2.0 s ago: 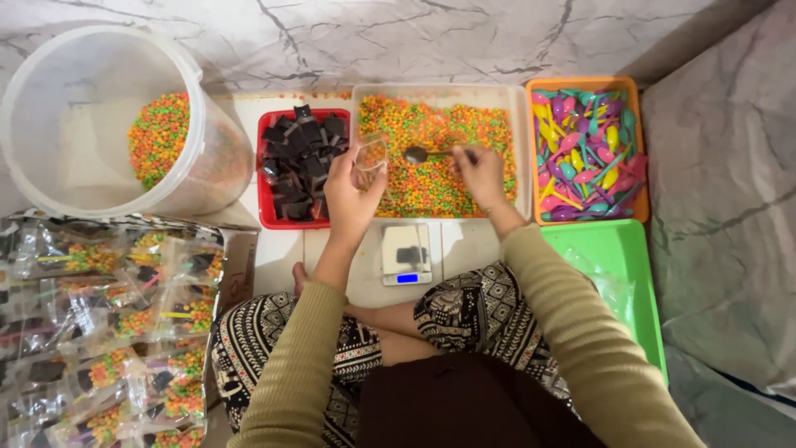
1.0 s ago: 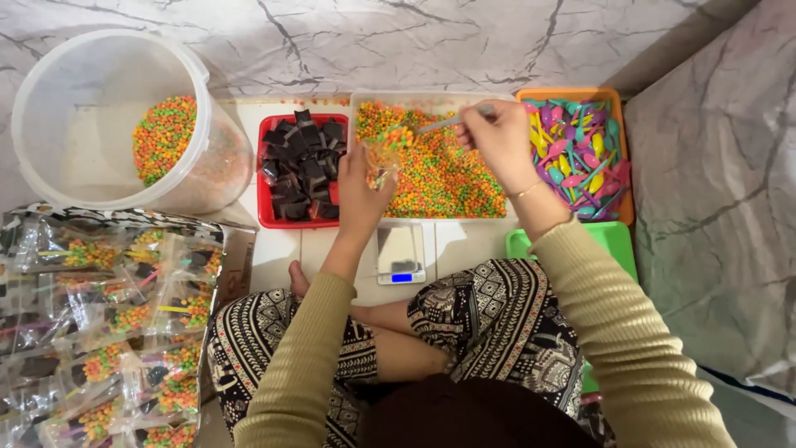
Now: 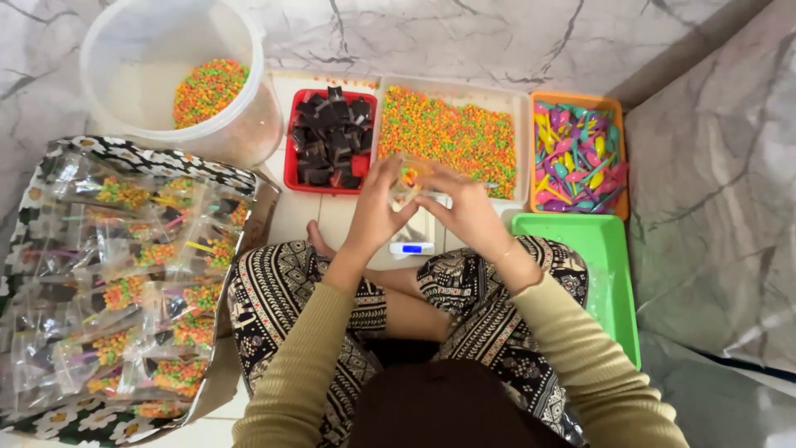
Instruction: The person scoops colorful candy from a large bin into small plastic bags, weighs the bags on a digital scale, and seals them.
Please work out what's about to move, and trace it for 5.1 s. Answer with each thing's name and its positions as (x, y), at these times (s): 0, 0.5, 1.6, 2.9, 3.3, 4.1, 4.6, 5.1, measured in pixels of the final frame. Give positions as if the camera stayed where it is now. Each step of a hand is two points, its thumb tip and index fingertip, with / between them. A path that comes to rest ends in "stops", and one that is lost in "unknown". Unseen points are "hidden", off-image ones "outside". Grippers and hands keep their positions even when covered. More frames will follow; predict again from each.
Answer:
small clear plastic bag: (409, 182) (423, 218) (406, 235) (406, 235) (406, 235) (403, 203) (350, 198) (266, 180)
left hand: (421, 201)/(403, 155) (357, 226)/(326, 186) (276, 245)/(275, 238) (274, 244)/(279, 244) (276, 241)/(281, 243) (268, 231)/(273, 226) (387, 218)/(354, 163) (306, 197)/(252, 165)
right hand: (416, 196)/(415, 186) (453, 210)/(452, 210) (565, 245)/(562, 238) (562, 242)/(557, 236) (562, 241)/(555, 235) (440, 197)/(446, 197) (370, 199)/(372, 195) (357, 167)/(359, 161)

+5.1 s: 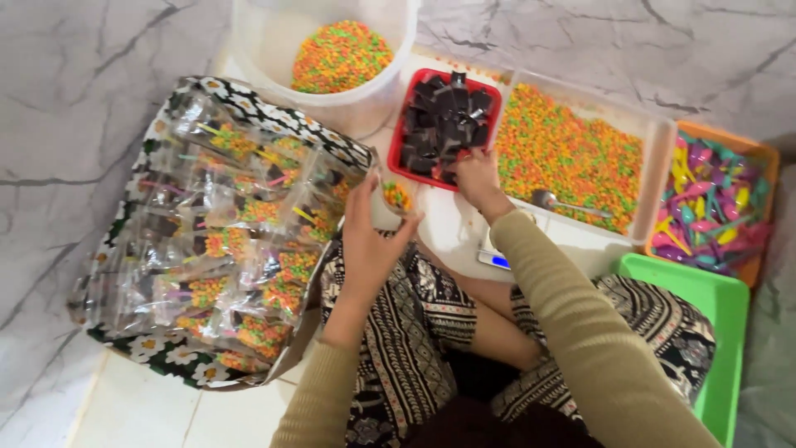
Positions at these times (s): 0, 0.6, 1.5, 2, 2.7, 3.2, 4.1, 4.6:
small clear plastic bag: (394, 197) (406, 213) outside outside outside outside outside outside
small dark chocolate sachet: (449, 159) (456, 160) hidden hidden hidden hidden outside (541, 442)
left hand: (423, 217)/(376, 172) (432, 234)/(389, 185) (553, 371)/(572, 339) outside/(566, 425) outside outside outside (515, 440)/(521, 431)
right hand: (455, 179)/(458, 173) (464, 165)/(466, 157) (568, 390)/(563, 393) outside outside outside outside (557, 425)/(553, 408)

